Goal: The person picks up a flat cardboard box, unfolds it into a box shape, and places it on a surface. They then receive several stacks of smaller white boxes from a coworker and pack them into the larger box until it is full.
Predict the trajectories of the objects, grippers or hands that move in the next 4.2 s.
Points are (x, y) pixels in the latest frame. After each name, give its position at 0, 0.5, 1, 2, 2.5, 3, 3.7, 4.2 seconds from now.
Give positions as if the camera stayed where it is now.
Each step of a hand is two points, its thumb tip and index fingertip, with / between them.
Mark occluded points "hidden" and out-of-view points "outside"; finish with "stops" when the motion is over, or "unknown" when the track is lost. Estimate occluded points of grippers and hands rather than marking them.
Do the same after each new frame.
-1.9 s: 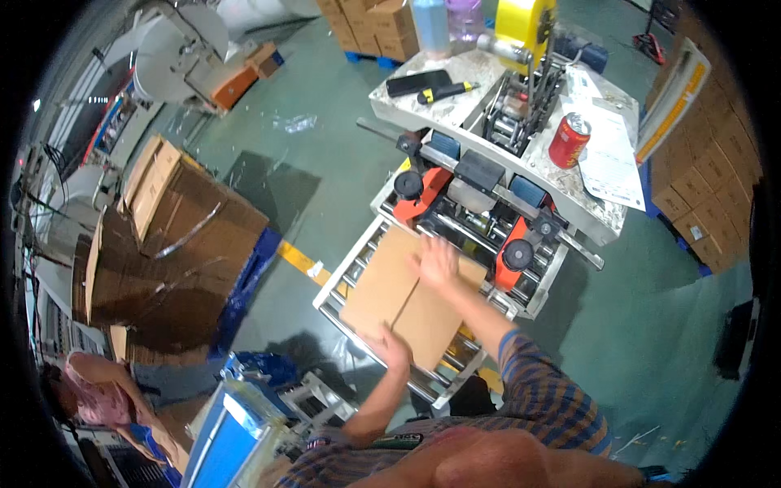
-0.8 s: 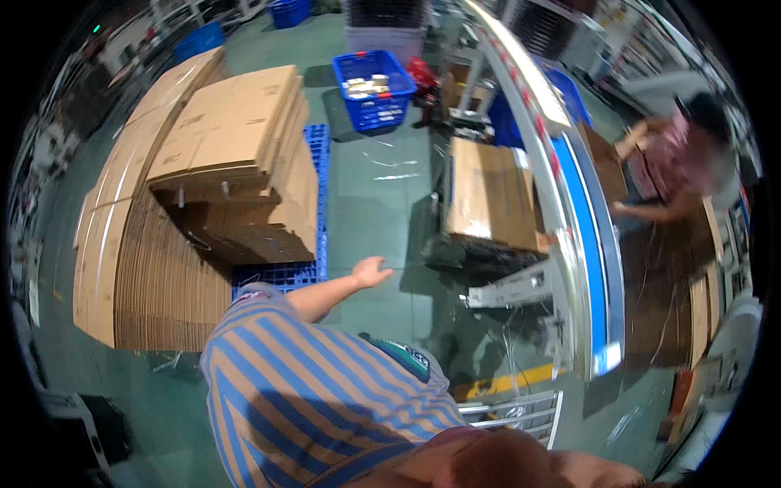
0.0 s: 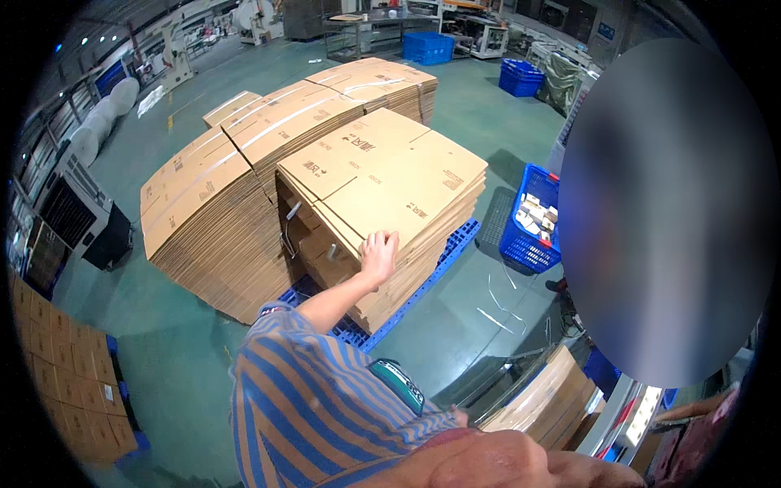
brown cardboard box: (381, 172) (470, 120) (643, 283) (630, 388) (635, 378) (625, 378) (552, 435) (597, 381)
left hand: (393, 249)/(392, 234) (448, 134)/(456, 131) (630, 268)/(638, 252) (625, 360)/(640, 366) (617, 384)/(621, 375) (646, 388)/(660, 388) (567, 393)/(565, 392) (577, 335)/(574, 343)
right hand: (455, 401)/(451, 408) (489, 360)/(486, 367) (612, 345)/(618, 358) (625, 431)/(625, 454) (601, 419)/(592, 428) (597, 382)/(604, 396) (512, 487)/outside (526, 404)/(519, 397)

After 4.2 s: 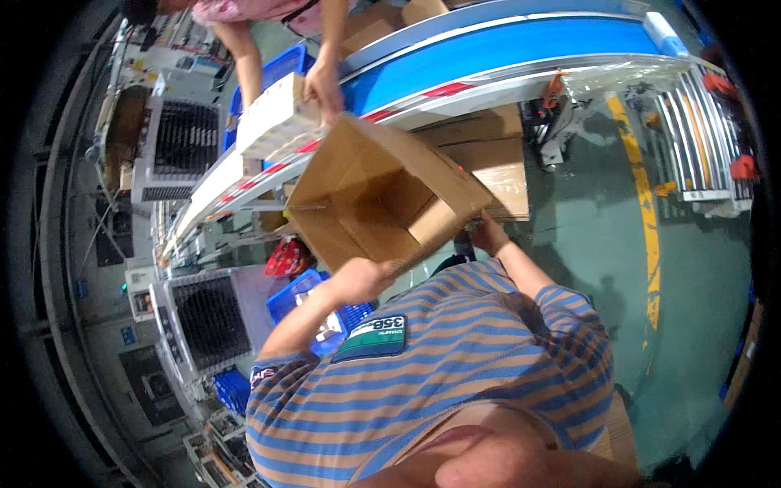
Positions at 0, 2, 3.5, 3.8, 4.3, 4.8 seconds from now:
brown cardboard box: (386, 196) (413, 186) (404, 188) stops
stack of small white boxes: hidden hidden (312, 118) (319, 116) (338, 98) (258, 145)
left hand: (385, 286)/(390, 271) (388, 200)/(361, 187) (349, 168)/(325, 154) (304, 127)/(283, 129) (303, 111)/(298, 100) (226, 156)/(243, 151)
right hand: (471, 213)/(468, 218) (391, 87)/(403, 78) (387, 80)/(406, 68) (386, 79)/(407, 65) (359, 79)/(375, 76) (273, 128)/(293, 107)

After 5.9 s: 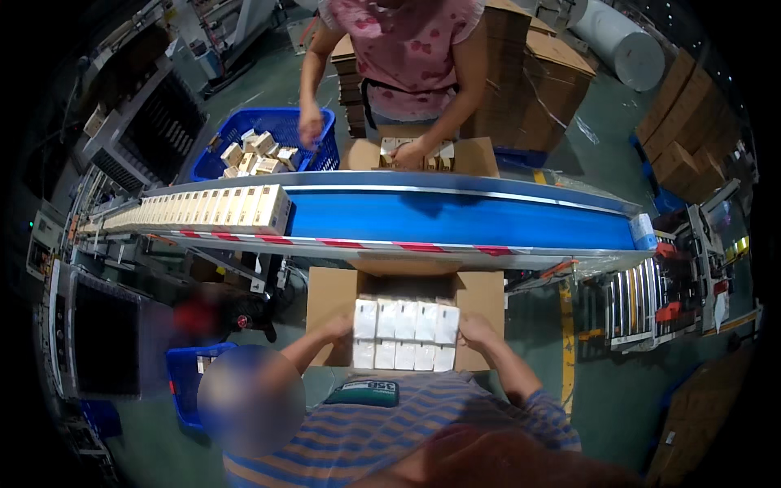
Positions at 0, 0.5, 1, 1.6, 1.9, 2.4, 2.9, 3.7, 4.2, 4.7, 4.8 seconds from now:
row of small white boxes: hidden hidden hidden hidden (181, 215) (181, 215) (216, 216) (365, 199) (407, 299) (417, 300) (415, 303)
left hand: (366, 322)/(364, 326) (410, 336)/(415, 313) (380, 306)/(376, 293) (363, 308)/(348, 285) (365, 309)/(352, 285) (356, 275)/(339, 256) (191, 210)/(173, 223) (341, 200)/(340, 195) (382, 298)/(378, 280) (410, 324)/(403, 294) (415, 322)/(399, 304)
right hand: (453, 320)/(451, 329) (414, 328)/(423, 308) (429, 302)/(437, 280) (444, 309)/(457, 299) (400, 218)/(408, 203) (405, 227)/(414, 216) (409, 233)/(421, 223) (392, 206)/(414, 195) (435, 311)/(470, 279) (417, 319)/(425, 297) (415, 315)/(421, 310)

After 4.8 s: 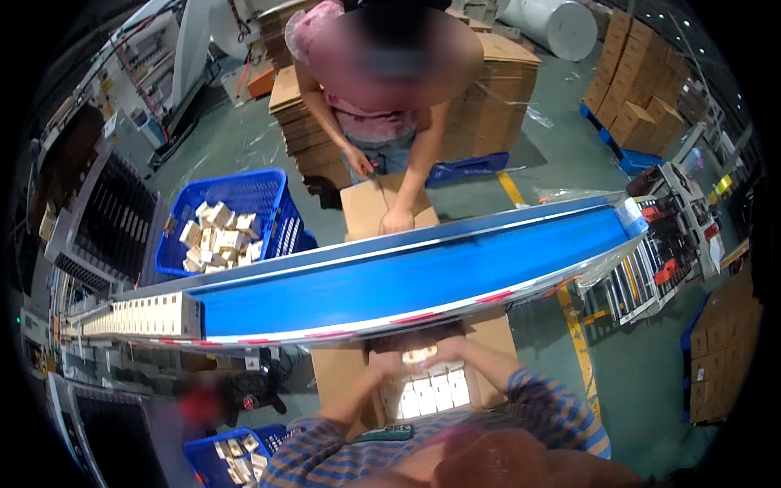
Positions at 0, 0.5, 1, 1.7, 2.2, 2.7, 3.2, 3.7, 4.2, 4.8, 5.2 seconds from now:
stack of small white boxes: (171, 315) (171, 315) (171, 315) (171, 315) (171, 315) (171, 315) (250, 310) (263, 301) (170, 314) (224, 305) (329, 280)
left hand: (424, 375)/(401, 357) (415, 383)/(405, 350) (372, 374)/(362, 349) (372, 375)/(362, 355) (375, 378)/(366, 360) (317, 351)/(299, 338) (236, 295)/(213, 292) (259, 291)/(252, 280) (157, 306)/(157, 299) (172, 288)/(192, 293) (254, 273)/(282, 257)
right hand: (423, 369)/(426, 358) (417, 375)/(416, 348) (398, 328)/(398, 317) (396, 286)/(406, 273) (399, 287)/(410, 274) (416, 283)/(426, 271) (404, 273)/(419, 260) (318, 288)/(340, 249) (217, 295)/(227, 279) (274, 302)/(283, 279) (408, 250)/(400, 240)

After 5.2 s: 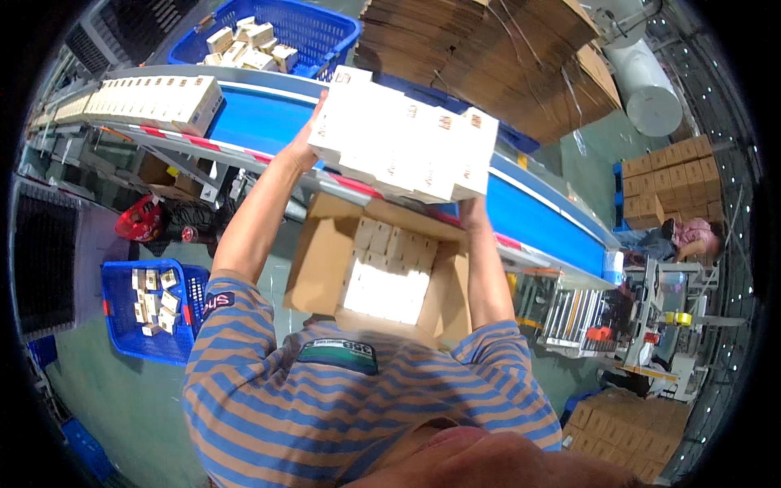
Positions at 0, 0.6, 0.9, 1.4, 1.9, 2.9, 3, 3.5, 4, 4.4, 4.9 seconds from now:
brown cardboard box: (384, 268) (384, 268) (384, 268) (384, 268) (384, 268) (384, 268) (384, 268) (384, 275) (372, 270) (363, 274) (383, 280)
stack of small white boxes: (405, 138) (392, 284) (386, 303) (384, 295) (384, 295) (384, 295) (384, 295) (384, 295) hidden hidden hidden
row of small white boxes: (185, 102) (185, 102) (185, 102) (228, 110) (401, 146) (417, 254) (412, 252) (412, 266) hidden hidden hidden
left hand: (324, 89)/(350, 93) (359, 251)/(354, 243) (385, 286)/(382, 263) (192, 98)/(169, 105) (363, 143)/(352, 124) (389, 266)/(399, 228) (384, 280)/(389, 239) (353, 346)/(356, 334) (380, 302)/(383, 262) (319, 259)/(292, 233) (390, 267)/(391, 250)
right hand: (476, 161)/(463, 149) (424, 264)/(429, 259) (392, 284)/(399, 261) (392, 202)/(402, 188) (426, 161)/(442, 154) (418, 260)/(433, 244) (407, 269)/(424, 246) (427, 246)/(447, 227) (451, 298)/(460, 293) (382, 288)/(407, 258) (422, 294)/(442, 293)

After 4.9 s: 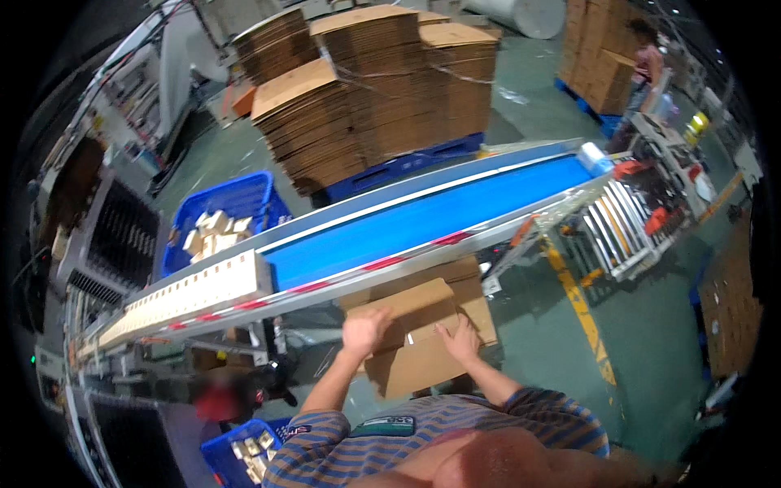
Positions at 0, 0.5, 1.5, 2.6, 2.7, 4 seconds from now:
brown cardboard box: (409, 339) (415, 338) (593, 309) (615, 199) (618, 197) hidden
left hand: (389, 326)/(385, 313) (362, 317)/(372, 313) (555, 273)/(557, 284) (613, 193)/(598, 191) (617, 189)/(602, 187) (559, 456)/(553, 477)
right hand: (437, 328)/(460, 316) (448, 319)/(470, 305) (645, 296)/(639, 307) (624, 182)/(627, 179) (628, 180)/(631, 176) (572, 312)/(567, 305)

